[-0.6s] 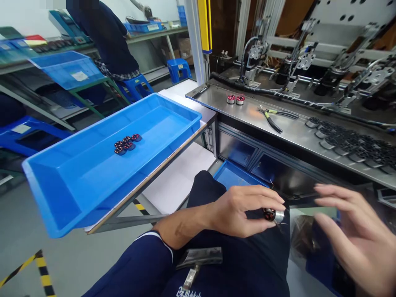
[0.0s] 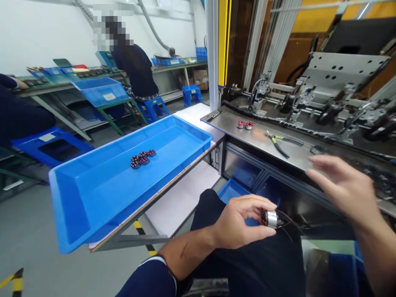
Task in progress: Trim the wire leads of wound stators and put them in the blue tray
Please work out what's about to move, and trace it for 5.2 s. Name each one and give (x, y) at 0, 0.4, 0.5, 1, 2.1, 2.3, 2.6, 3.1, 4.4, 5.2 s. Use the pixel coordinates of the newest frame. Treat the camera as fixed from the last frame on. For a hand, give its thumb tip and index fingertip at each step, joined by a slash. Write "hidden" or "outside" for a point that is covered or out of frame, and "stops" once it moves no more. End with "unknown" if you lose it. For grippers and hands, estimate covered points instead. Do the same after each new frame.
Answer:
copper-wound stator: (269, 218) (243, 200) (241, 196) (251, 203) (275, 221) (276, 221) (275, 221) (276, 226) (279, 229) (281, 229)
green and black wire cutters: (278, 141) (277, 140) (278, 139) (285, 145) (289, 257) (290, 258) (292, 256) (288, 256) (298, 249) (301, 271)
left hand: (280, 242)/(278, 212) (246, 205)/(249, 194) (245, 202)/(247, 193) (258, 206)/(257, 198) (285, 238)/(280, 215) (287, 237)/(281, 216) (286, 236)/(281, 216) (283, 233)/(284, 226) (287, 250)/(286, 235) (281, 239)/(290, 224)
right hand: (304, 171)/(306, 165) (271, 148)/(279, 141) (272, 147)/(280, 140) (288, 149)/(290, 147) (282, 272)/(281, 245) (285, 272)/(286, 245) (289, 273)/(289, 246) (287, 271)/(284, 244) (292, 268)/(290, 238) outside/(291, 262)

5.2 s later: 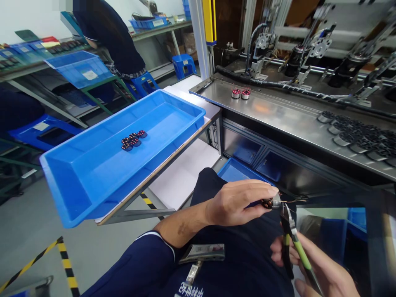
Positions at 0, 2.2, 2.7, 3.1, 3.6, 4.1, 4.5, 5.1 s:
green and black wire cutters: (291, 237) (277, 110) stops
red-wound stator: (236, 93) (236, 93) (236, 93) (233, 88) (256, 192) (266, 204) (267, 202) (268, 195)
left hand: (272, 211)/(282, 197) (145, 131)/(137, 124) (226, 91)/(223, 88) (241, 88)/(238, 79) (259, 209)/(259, 176) (269, 228)/(269, 183) (270, 221)/(271, 184) (272, 214)/(270, 179)

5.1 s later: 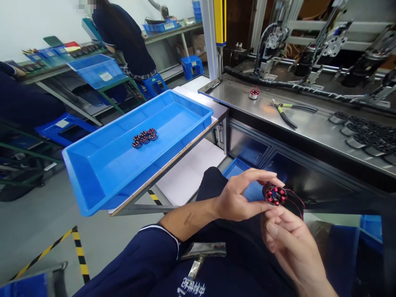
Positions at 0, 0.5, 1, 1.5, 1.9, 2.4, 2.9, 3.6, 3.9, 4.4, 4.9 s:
red-wound stator: (275, 195) (280, 204) (274, 199) (282, 208) (286, 216) (296, 224) (300, 248) (280, 218) (281, 205) (279, 201) (275, 204)
left hand: (279, 213)/(278, 178) (274, 219)/(288, 187) (275, 220)/(277, 182) (282, 230)/(289, 202) (309, 256)/(295, 207) (307, 247)/(319, 224) (307, 274)/(331, 258) (287, 244)/(296, 216) (289, 225)/(295, 200) (281, 216)/(293, 196) (277, 219)/(288, 197)
right hand: (267, 223)/(265, 223) (301, 212)/(291, 224) (281, 240)/(289, 252) (294, 212)/(295, 222) (305, 228)/(300, 237) (318, 226)/(311, 233) (337, 245)/(329, 252) (313, 240)/(306, 222) (297, 215)/(298, 224) (297, 214)/(298, 213) (284, 220)/(286, 222)

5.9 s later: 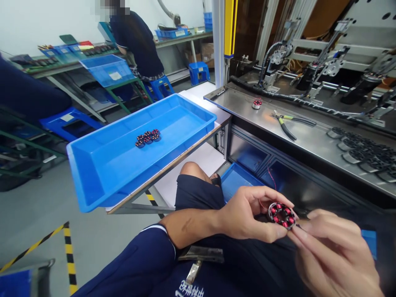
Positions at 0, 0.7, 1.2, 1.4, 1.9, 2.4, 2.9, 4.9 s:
red-wound stator: (282, 215) (287, 212) (289, 210) (290, 213) (290, 215) (289, 218) (295, 222) (301, 209)
left hand: (293, 242)/(295, 213) (298, 245)/(290, 190) (282, 225)/(291, 215) (282, 239)/(271, 207) (296, 247)/(288, 210) (290, 240)/(296, 215) (289, 219)/(297, 227) (298, 226)/(294, 197)
right hand: (290, 229)/(287, 237) (297, 219)/(295, 222) (302, 214)/(301, 219) (304, 218)/(302, 223) (301, 218)/(298, 222) (295, 210)/(291, 218) (307, 237)/(302, 239) unknown

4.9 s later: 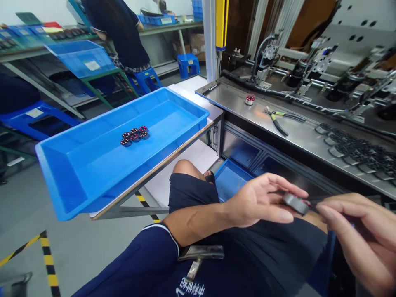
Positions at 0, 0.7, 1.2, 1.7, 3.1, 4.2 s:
red-wound stator: (296, 203) (291, 200) (286, 194) (298, 215) (284, 211) (280, 204)
left hand: (294, 220)/(288, 192) (306, 228)/(291, 194) (294, 215)/(282, 189) (290, 246)/(298, 188) (289, 223)/(296, 210) (290, 225)/(292, 204)

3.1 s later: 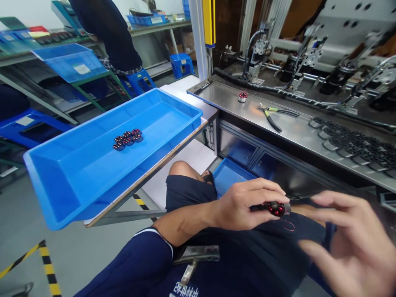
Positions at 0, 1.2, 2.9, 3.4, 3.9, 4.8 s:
green and black wire cutters: (272, 114) (272, 114) hidden (272, 222) (272, 224) (273, 225)
red-wound stator: (278, 208) (273, 202) (243, 180) (260, 193) (259, 196) (263, 202)
left hand: (283, 220)/(290, 206) (284, 222)/(285, 201) (250, 193)/(250, 180) (266, 205)/(268, 193) (265, 208)/(266, 196) (270, 221)/(272, 198)

